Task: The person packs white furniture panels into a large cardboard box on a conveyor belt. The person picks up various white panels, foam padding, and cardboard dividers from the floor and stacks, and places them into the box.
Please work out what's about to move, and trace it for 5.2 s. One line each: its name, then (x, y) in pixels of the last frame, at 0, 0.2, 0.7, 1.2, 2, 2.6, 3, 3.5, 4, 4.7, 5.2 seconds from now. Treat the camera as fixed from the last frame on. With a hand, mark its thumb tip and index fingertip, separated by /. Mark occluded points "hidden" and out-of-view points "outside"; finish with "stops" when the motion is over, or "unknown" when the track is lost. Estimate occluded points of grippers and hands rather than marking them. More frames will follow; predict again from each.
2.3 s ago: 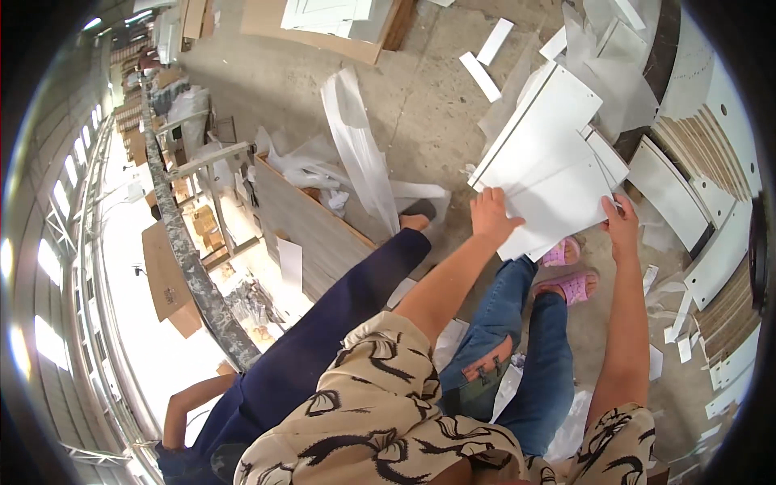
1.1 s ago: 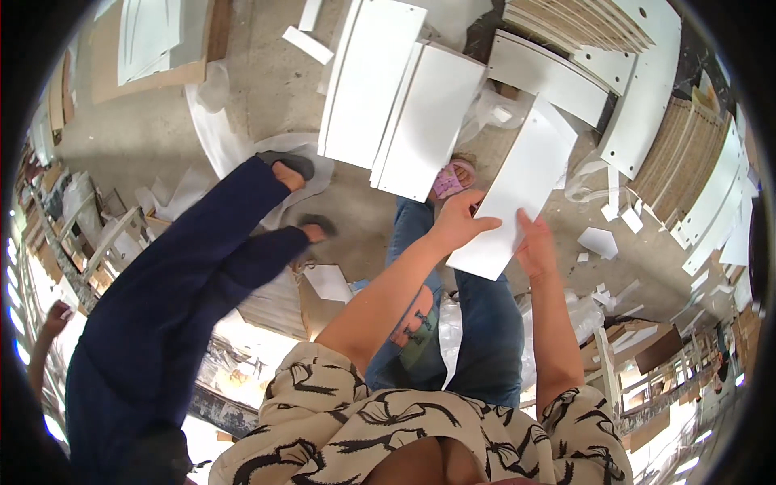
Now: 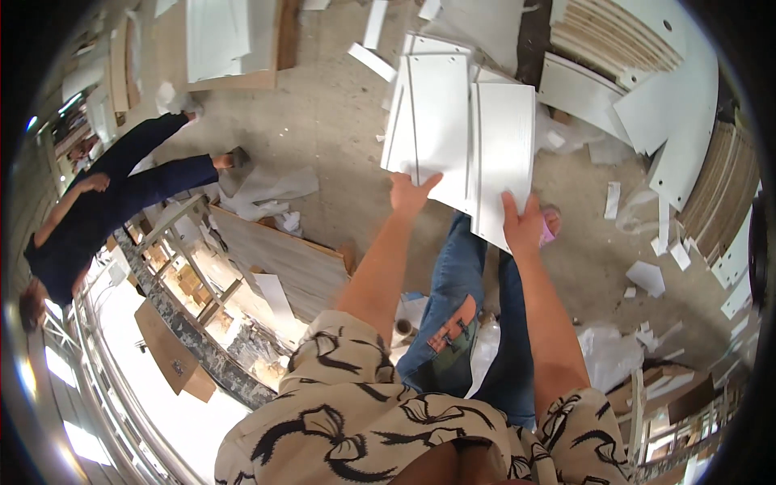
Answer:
white grooved panel: (436, 124) (420, 121) (558, 340) outside outside outside outside stops
white grooved panel: (503, 160) (478, 146) (587, 339) outside outside outside outside stops
left hand: (436, 177)/(399, 171) (440, 187)/(428, 184) (530, 358)/(529, 353) outside outside outside outside (608, 435)/(613, 428) (593, 369)/(596, 362) (581, 394)/(584, 386) (585, 371)/(596, 352)
right hand: (506, 195)/(516, 191) (490, 187)/(505, 181) (580, 398)/(591, 369) outside outside outside outside (531, 471)/(536, 464) (567, 372)/(562, 369) (546, 372)/(540, 375) (568, 375)/(577, 377)

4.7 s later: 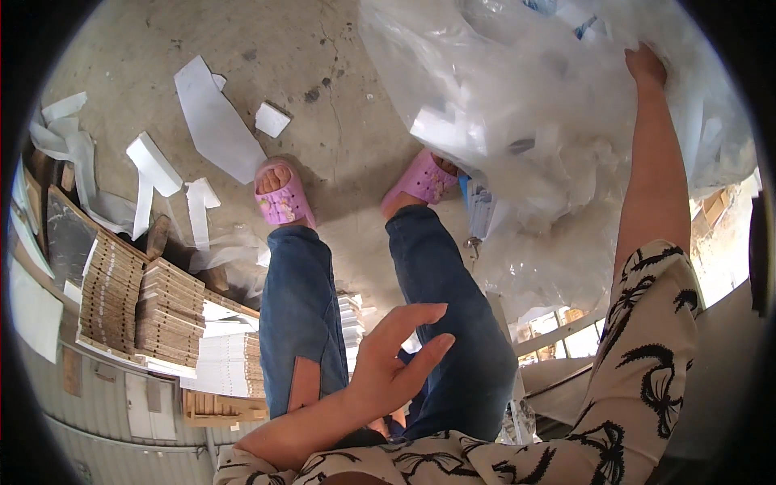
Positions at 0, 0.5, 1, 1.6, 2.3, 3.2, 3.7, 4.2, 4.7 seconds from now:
long white foam strip: hidden (446, 222) (375, 286) (393, 341) outside hidden hidden hidden hidden
left hand: (446, 344)/(439, 314) (406, 300)/(373, 238) (389, 294)/(382, 275) (406, 345)/(397, 327) outside unknown
right hand: (622, 41)/(635, 48) (518, 200)/(520, 171) (522, 281)/(522, 280) (512, 269)/(527, 262) outside unknown

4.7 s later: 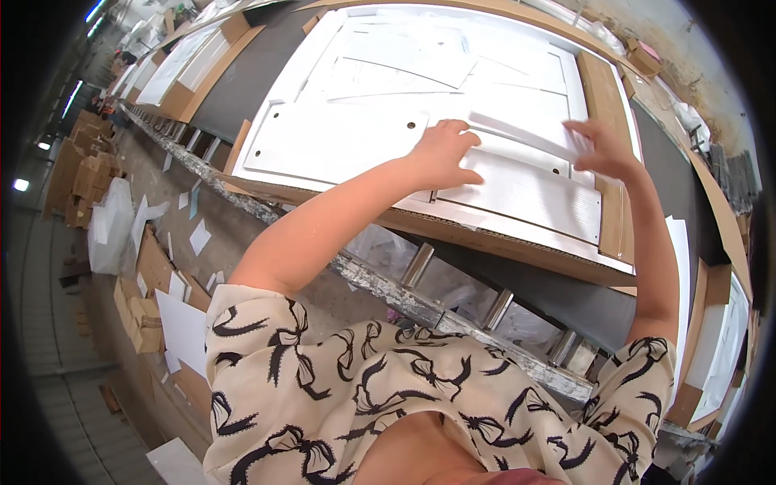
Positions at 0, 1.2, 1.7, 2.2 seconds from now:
long white foam strip: (527, 136) (480, 123) stops
long white foam sheet: (677, 297) (677, 297) (667, 312) (657, 292)
left hand: (477, 182)/(474, 139) (421, 147)/(426, 121) (435, 132)/(435, 113) (442, 171)/(419, 146)
right hand: (584, 167)/(566, 127) (526, 161)/(526, 135) (635, 374)/(653, 366) (649, 347)/(658, 335)

